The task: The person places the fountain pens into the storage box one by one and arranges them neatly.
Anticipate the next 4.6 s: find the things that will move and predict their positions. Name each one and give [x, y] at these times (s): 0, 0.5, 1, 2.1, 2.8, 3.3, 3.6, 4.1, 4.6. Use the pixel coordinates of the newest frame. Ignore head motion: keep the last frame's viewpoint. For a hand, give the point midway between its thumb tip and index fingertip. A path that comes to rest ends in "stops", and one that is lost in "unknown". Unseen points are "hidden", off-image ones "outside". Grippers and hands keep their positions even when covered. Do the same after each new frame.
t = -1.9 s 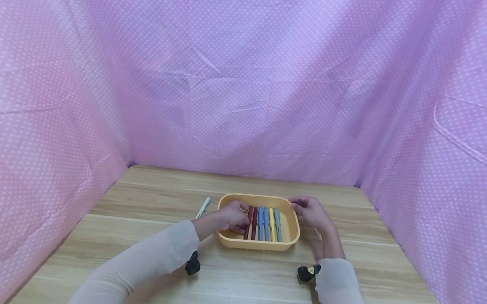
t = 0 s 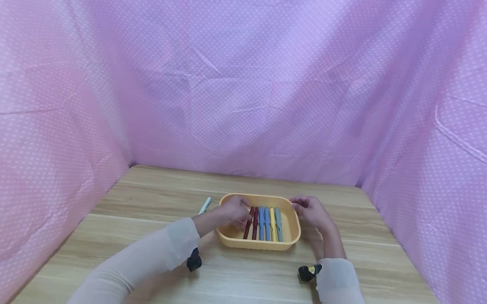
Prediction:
pale mint fountain pen: [202, 212] [202, 212] [202, 212] [202, 212] [202, 212] [200, 217] [200, 217] [197, 209] [196, 201]
left hand: [246, 215] [242, 204] [232, 194] [206, 194] [199, 207] [200, 211] [201, 213] [202, 211] [201, 204]

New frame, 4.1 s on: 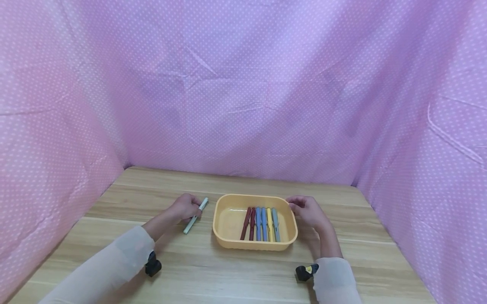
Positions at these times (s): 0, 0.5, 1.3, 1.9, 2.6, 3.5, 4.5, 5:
pale mint fountain pen: [196, 215] [195, 207] [197, 200] [201, 196] [210, 197] [220, 198] [233, 205] [238, 213]
left hand: [198, 213] [198, 206] [199, 196] [204, 190] [212, 190] [224, 194] [239, 204] [243, 212]

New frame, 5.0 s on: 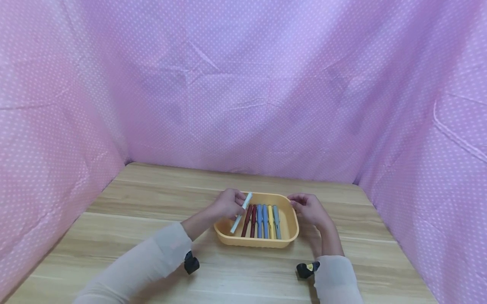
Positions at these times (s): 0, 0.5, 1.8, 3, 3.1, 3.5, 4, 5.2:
left hand: [244, 209] [244, 213] [243, 221] [240, 223] [240, 222] [238, 218] [238, 217] [243, 197]

